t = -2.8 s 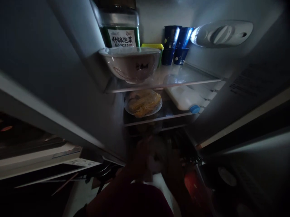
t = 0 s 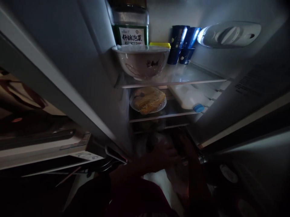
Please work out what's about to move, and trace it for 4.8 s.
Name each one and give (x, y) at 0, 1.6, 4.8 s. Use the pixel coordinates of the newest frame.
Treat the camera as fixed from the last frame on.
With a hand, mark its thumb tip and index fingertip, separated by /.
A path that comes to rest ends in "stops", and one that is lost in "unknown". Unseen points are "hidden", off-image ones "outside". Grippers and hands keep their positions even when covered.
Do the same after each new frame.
translucent plastic bag of food: (174, 164) (164, 148) (148, 141)
left hand: (173, 158)/(179, 157) (165, 139)/(169, 140) unknown
right hand: (179, 135)/(175, 132) (170, 140)/(172, 136) (160, 146)/(157, 141)

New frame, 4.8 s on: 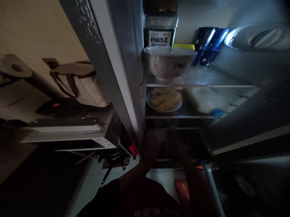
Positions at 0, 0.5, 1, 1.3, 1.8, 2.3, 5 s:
translucent plastic bag of food: (159, 139) (164, 139) (168, 139) (170, 140) (168, 140) (168, 141) (173, 139)
right hand: (171, 145)/(168, 140) (169, 139)/(164, 136) unknown

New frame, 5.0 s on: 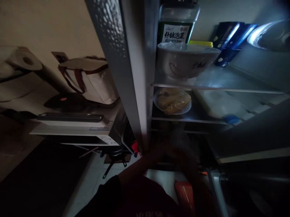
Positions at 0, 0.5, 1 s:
translucent plastic bag of food: (179, 142) (173, 147) (174, 149)
right hand: (177, 153)/(172, 146) (163, 150)/(160, 145) unknown

